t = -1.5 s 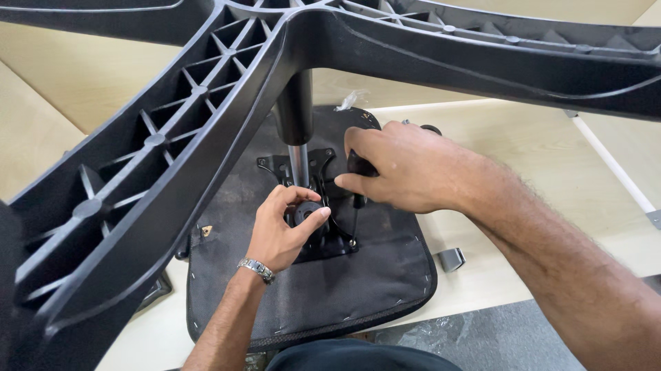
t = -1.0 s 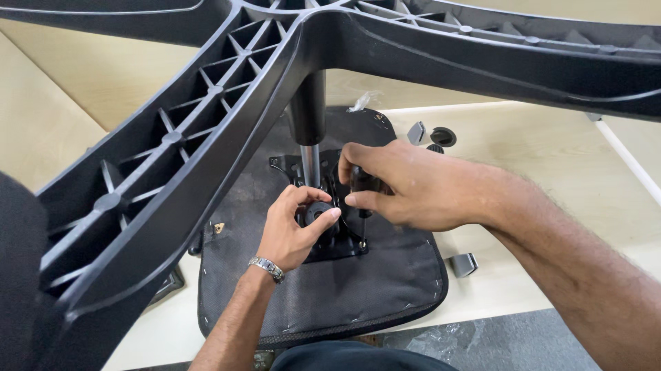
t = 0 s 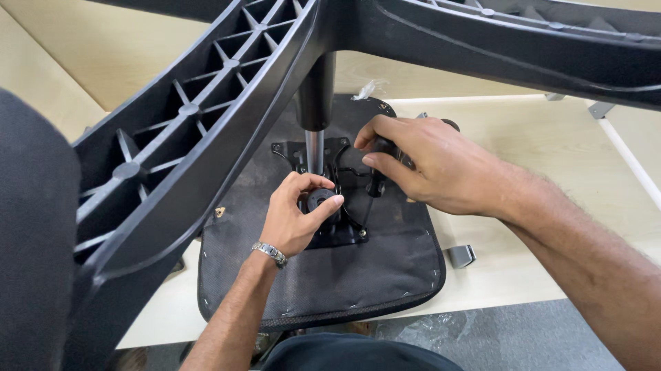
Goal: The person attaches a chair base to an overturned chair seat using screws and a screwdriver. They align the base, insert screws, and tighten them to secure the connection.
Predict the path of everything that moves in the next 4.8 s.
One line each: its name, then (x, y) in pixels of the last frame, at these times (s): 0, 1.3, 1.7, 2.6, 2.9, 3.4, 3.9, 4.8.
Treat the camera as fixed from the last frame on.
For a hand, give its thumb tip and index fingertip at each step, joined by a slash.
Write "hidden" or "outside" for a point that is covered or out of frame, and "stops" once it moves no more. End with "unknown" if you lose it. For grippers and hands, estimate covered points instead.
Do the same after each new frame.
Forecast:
black-handled screwdriver: (377, 181) (384, 183) (380, 185) (390, 179) (381, 187) (372, 172) (374, 182) (393, 182)
right hand: (362, 162)/(362, 146) (368, 180)/(399, 155) (376, 179)/(392, 154) (401, 190)/(396, 158) (375, 185)/(408, 173) (366, 184)/(370, 146) (354, 164)/(371, 166) (385, 170)/(394, 156)

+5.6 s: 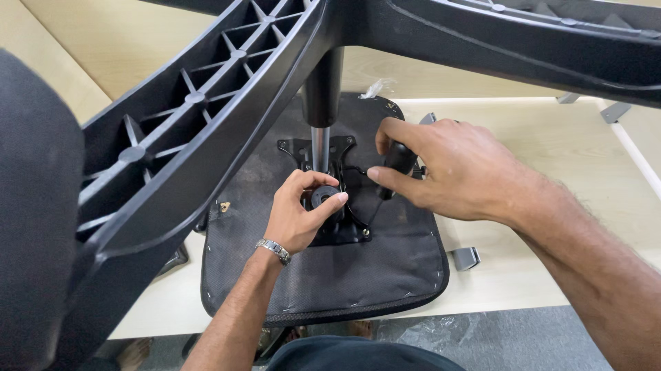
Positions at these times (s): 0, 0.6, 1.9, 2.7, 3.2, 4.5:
right hand: (376, 180)/(393, 154) (365, 176)/(403, 160) (368, 168)/(400, 161) (362, 137)/(373, 136) (366, 172)/(370, 162) (376, 180)/(381, 159)

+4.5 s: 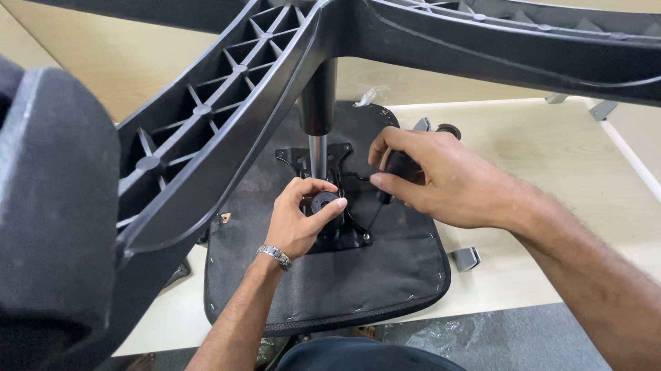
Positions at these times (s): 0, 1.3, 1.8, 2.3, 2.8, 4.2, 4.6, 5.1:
right hand: (374, 184)/(377, 165) (381, 178)/(390, 175) (376, 174)/(385, 165) (374, 169)/(383, 150) (367, 163)/(374, 141) (389, 183)/(398, 161) (379, 191)/(378, 168) (370, 178)/(367, 148)

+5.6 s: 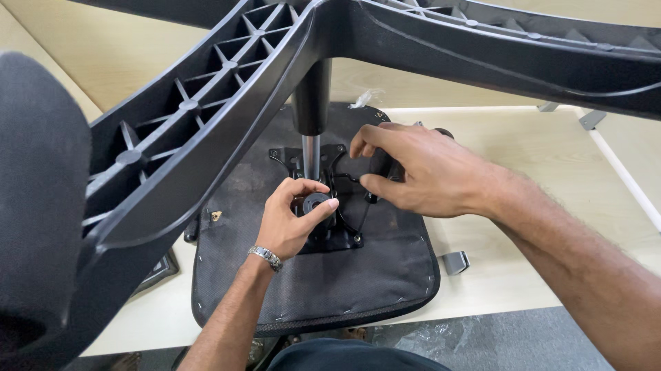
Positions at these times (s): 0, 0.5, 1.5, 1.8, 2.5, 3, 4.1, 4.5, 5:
black-handled screwdriver: (374, 193) (376, 191) (386, 189) (381, 195) (383, 190) (379, 187) (382, 193) (389, 192) (381, 197)
right hand: (359, 181)/(349, 154) (367, 172)/(368, 147) (371, 168)/(391, 161) (372, 184)/(388, 171) (365, 165)/(388, 172) (362, 166)/(370, 160) (372, 188)/(379, 167) (384, 190)/(392, 159) (374, 195)/(394, 173)

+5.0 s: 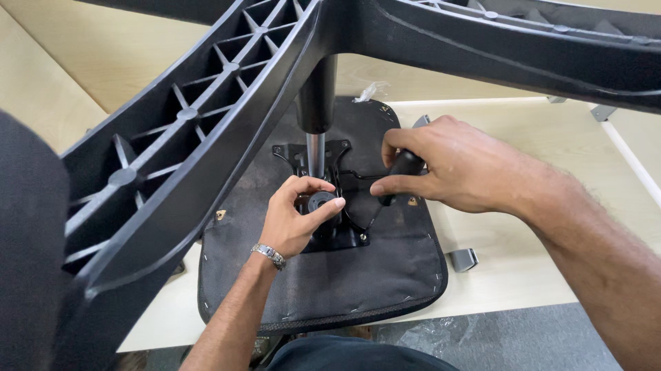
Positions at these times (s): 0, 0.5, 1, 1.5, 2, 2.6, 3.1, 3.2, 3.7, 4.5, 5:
black-handled screwdriver: (388, 196) (384, 184) (389, 187) (390, 189) (393, 193) (394, 195) (390, 190) (390, 190) (376, 198) (377, 188) (378, 198)
right hand: (381, 194)/(402, 171) (395, 180)/(387, 159) (387, 181)/(385, 166) (384, 178)/(404, 166) (394, 181)/(440, 173) (382, 169)/(402, 174) (375, 177)/(402, 167) (378, 171)/(408, 170) (350, 182)/(367, 165) (396, 150)/(359, 161) (358, 178)/(391, 164)

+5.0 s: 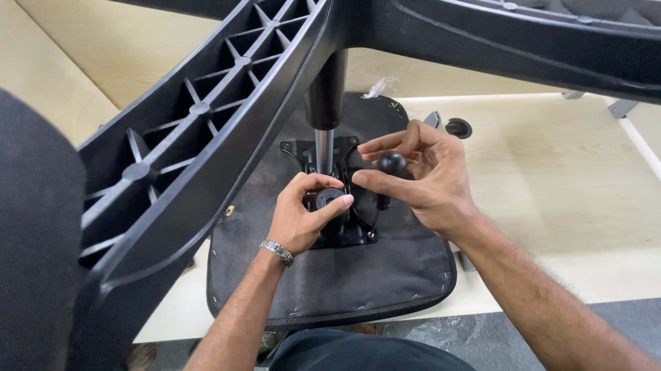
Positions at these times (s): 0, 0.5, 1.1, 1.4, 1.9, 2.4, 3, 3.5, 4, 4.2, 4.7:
black-handled screwdriver: (385, 196) (398, 191) (390, 200) (386, 197) (391, 195) (397, 187) (396, 195) (389, 186) (399, 191) (392, 190) (391, 191)
right hand: (365, 176)/(399, 162) (371, 173)/(392, 163) (376, 198)/(407, 176) (389, 209)/(384, 174) (391, 188)/(398, 159) (387, 179)/(419, 158) (395, 192)/(424, 165) (385, 183)/(392, 151) (406, 198)/(406, 167) (381, 201)/(395, 165) (392, 211)/(389, 175)

